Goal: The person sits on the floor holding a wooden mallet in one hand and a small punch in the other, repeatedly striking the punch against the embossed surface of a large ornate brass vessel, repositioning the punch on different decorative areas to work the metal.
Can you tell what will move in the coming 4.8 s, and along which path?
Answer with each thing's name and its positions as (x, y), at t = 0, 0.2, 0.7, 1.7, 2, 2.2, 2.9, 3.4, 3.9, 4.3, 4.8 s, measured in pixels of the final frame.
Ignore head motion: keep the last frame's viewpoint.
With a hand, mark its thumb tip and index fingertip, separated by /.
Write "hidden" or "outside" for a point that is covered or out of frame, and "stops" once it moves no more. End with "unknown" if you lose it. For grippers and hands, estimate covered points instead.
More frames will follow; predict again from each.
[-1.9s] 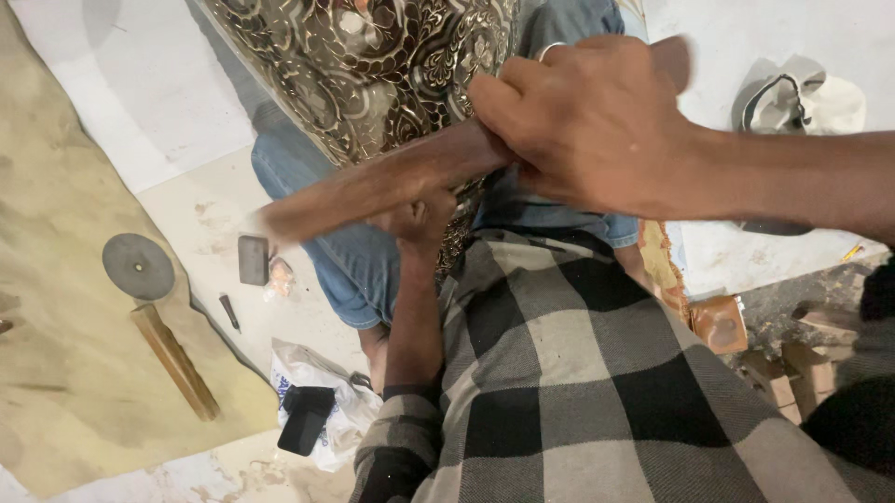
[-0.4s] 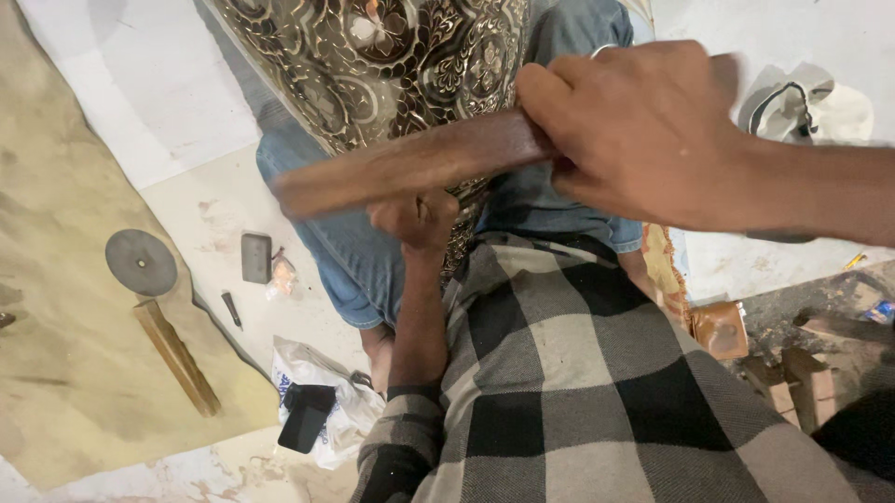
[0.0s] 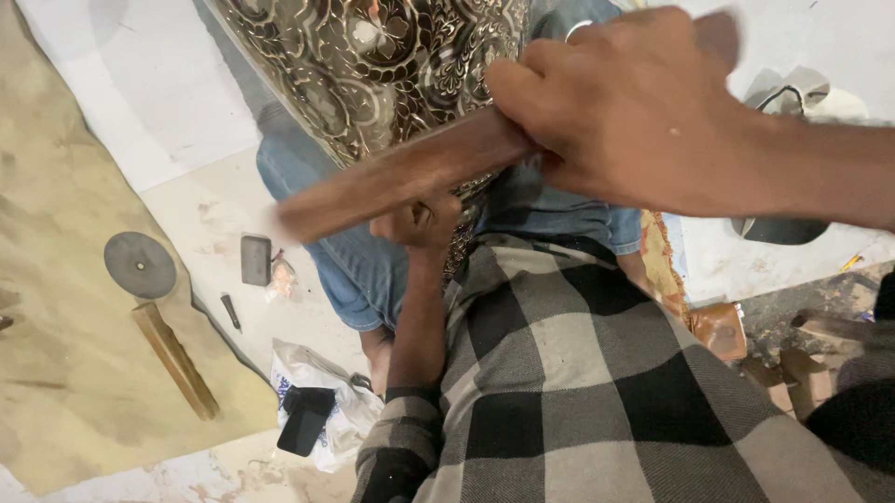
wooden mallet stick: (496, 136) (413, 155) (438, 137) (535, 98) (517, 121) (488, 124) (473, 111) (477, 94) (503, 119) (504, 123) (530, 115)
left hand: (414, 174)/(420, 166) (418, 174)/(423, 173) (425, 174)/(424, 164) (421, 146)/(438, 116) (413, 157)/(432, 134) (413, 157)/(431, 142) (410, 154)/(427, 141) (420, 166)/(436, 128) (431, 157)/(447, 139) (427, 160)/(447, 145) (426, 163)/(446, 142)
right hand: (546, 147)/(535, 103) (507, 162)/(492, 99) (529, 163)/(528, 116) (553, 157)/(568, 126) (575, 138)/(572, 102) (551, 141)/(556, 104) (540, 148)/(544, 104) (551, 145)/(553, 106) (570, 144)/(576, 110) (569, 147)/(579, 113) (566, 151)/(571, 119)

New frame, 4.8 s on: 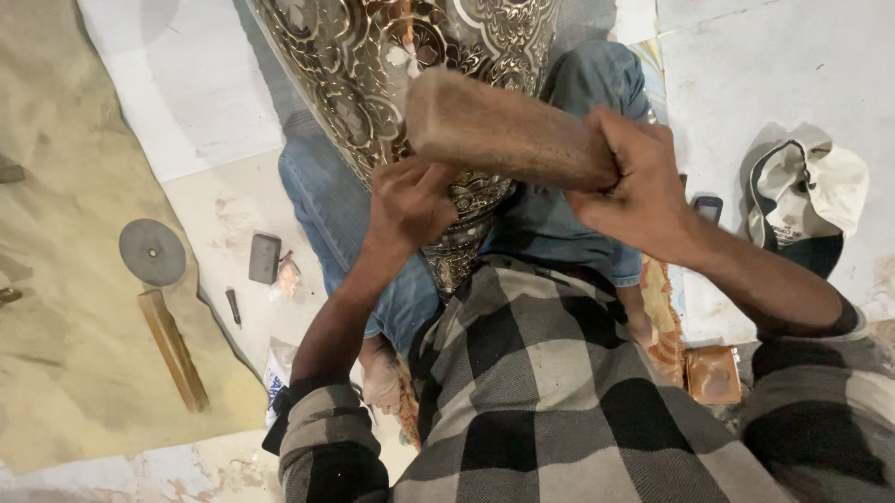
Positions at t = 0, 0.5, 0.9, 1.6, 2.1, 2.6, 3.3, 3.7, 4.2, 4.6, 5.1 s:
wooden mallet stick: (543, 144) (550, 76) (500, 133) (562, 94) (566, 191) (558, 179) (598, 173) (615, 171) (552, 186) (556, 175) (660, 126)
small metal punch: hidden (456, 152) (426, 145) (367, 131) (493, 162) (497, 166) (502, 172) (507, 177) (505, 177) (504, 178) (483, 158)
left hand: (439, 180)/(460, 162) (422, 166)/(442, 137) (428, 177)/(448, 153) (399, 151)/(381, 127) (433, 166)/(485, 148) (443, 168)/(481, 164) (441, 170)/(492, 156) (444, 178)/(501, 160) (452, 176)/(495, 175) (447, 172)/(503, 168) (422, 166)/(471, 146)
right hand: (574, 181)/(580, 151) (552, 148)/(574, 125) (563, 164)/(574, 118) (544, 178)/(555, 152) (550, 238)/(566, 224) (591, 221)/(597, 201) (570, 205)/(580, 189) (568, 200)/(584, 219) (561, 221)/(574, 217) (562, 226)/(575, 211) (573, 181)/(589, 178)

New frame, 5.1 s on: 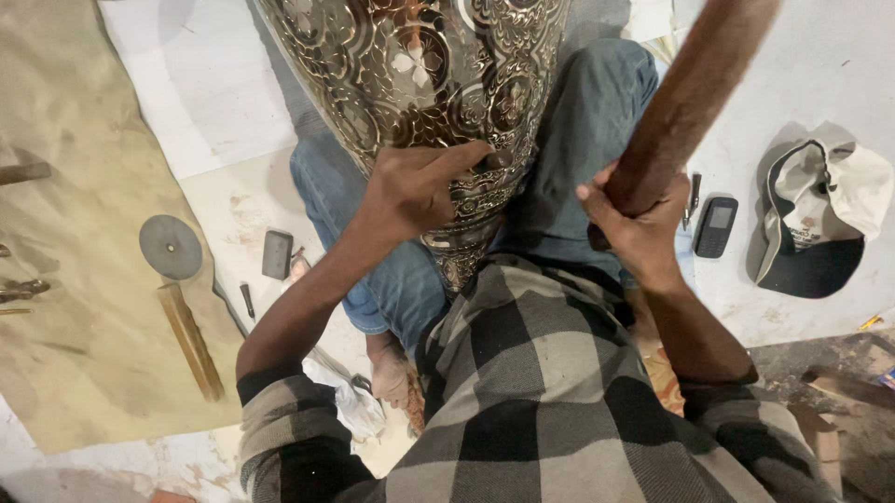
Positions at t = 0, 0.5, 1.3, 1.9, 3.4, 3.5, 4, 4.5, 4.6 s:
wooden mallet stick: (674, 126) (664, 153) (680, 123) (590, 150) (650, 196) (574, 170) (571, 153) (580, 136) (658, 93)
small metal punch: (492, 156) (509, 170) (501, 158) (505, 158) (517, 174) (516, 173) (495, 157) (491, 151) (500, 149)
left hand: (432, 164)/(481, 145) (442, 175)/(500, 148) (444, 166)/(489, 143) (442, 170)/(496, 142) (462, 163)/(521, 155) (453, 166)/(519, 158) (445, 158)/(494, 138) (439, 164)/(479, 131) (436, 168)/(481, 133)
right hand: (584, 180)/(599, 178) (584, 187)/(591, 190) (591, 169)/(609, 165) (579, 188)/(591, 163) (584, 201)/(596, 205) (577, 214)/(594, 209) (569, 214)/(579, 195) (628, 174)/(633, 154) (599, 130)/(616, 140)

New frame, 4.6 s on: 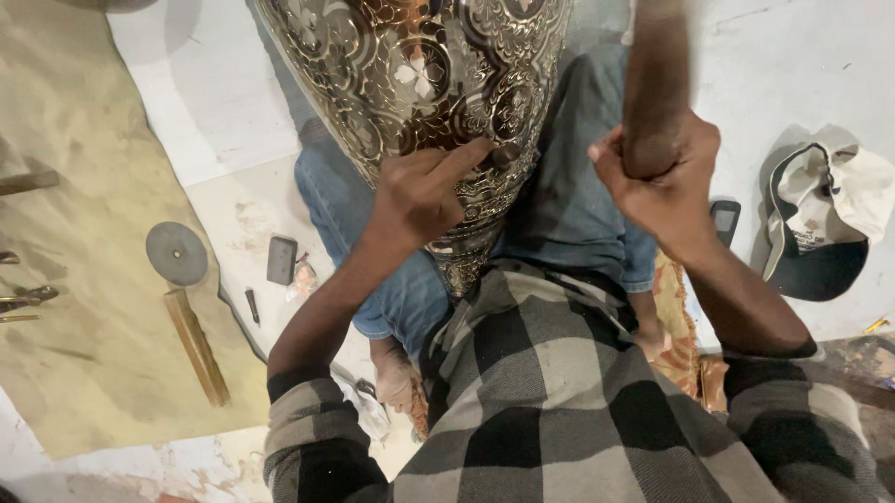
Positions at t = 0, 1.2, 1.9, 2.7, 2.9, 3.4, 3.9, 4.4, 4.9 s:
wooden mallet stick: (657, 98) (566, 143) (568, 147) (572, 116) (573, 120) (540, 142) (590, 130) (560, 139) (581, 117)
left hand: (438, 173)/(482, 139) (450, 173)/(495, 152) (439, 169)/(481, 136) (433, 170)/(474, 145) (443, 176)/(475, 144) (439, 173)/(477, 149) (442, 186)/(479, 142) (444, 159)/(485, 138) (437, 164)/(484, 130)
right hand: (599, 135)/(616, 145) (557, 207)/(577, 189) (568, 204)/(591, 180) (578, 181)/(584, 150) (579, 182)/(590, 150) (589, 182)/(594, 142) (579, 193)/(579, 166) (590, 172)/(604, 151) (591, 176)/(591, 145)

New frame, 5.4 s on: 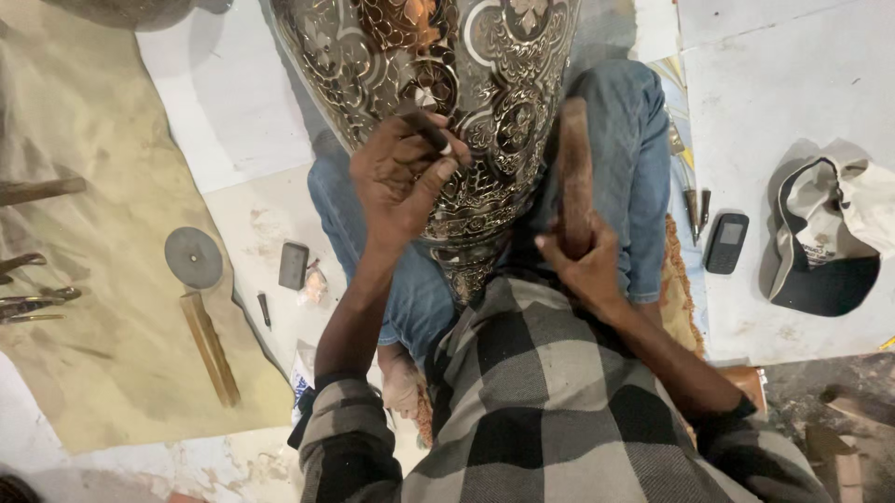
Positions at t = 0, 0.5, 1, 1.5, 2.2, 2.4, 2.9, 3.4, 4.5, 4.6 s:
wooden mallet stick: (576, 189) (564, 154) (529, 126) (520, 134) (540, 122) (546, 127) (546, 134) (568, 80) (532, 111) (521, 87)
small metal punch: (428, 130) (483, 152) (464, 156) (470, 155) (478, 152) (477, 150) (474, 157) (461, 141) (457, 139) (452, 135)
left hand: (450, 156)/(446, 126) (444, 156)/(472, 136) (430, 163)/(455, 140) (437, 171)/(458, 151) (434, 172)/(467, 140) (435, 173)/(468, 135) (441, 161)/(467, 141) (430, 166)/(449, 129) (428, 156)/(443, 122) (429, 167)/(436, 122)
right hand: (537, 240)/(550, 228) (575, 216)/(585, 190) (599, 182)/(605, 144) (581, 175)/(588, 132) (591, 181)/(597, 143) (593, 190)/(601, 153) (597, 187)/(608, 151) (590, 154)/(607, 126) (564, 156)/(571, 122) (550, 143)/(565, 107)

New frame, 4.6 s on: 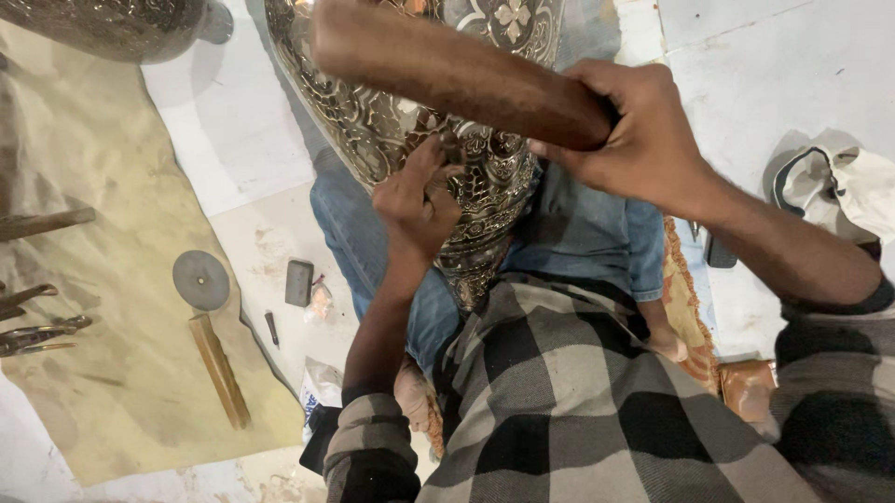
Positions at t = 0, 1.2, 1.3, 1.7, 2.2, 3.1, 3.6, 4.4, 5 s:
wooden mallet stick: (510, 95) (498, 126) (502, 126) (512, 126) (533, 129) (551, 58) (509, 108) (508, 70) (471, 82)
left hand: (427, 177)/(431, 134) (427, 180)/(446, 151) (427, 178)/(446, 149) (427, 179)/(442, 144) (431, 173)/(456, 140) (431, 159)/(437, 127) (434, 172)/(447, 150) (439, 145)/(447, 123) (427, 156)/(440, 126)
right hand: (543, 148)/(555, 112) (565, 165)/(571, 118) (575, 163)/(577, 118) (582, 167)/(581, 121) (589, 167)/(599, 129) (543, 131)/(556, 109) (573, 125)/(566, 84) (551, 131)/(569, 95) (566, 136)/(559, 90)

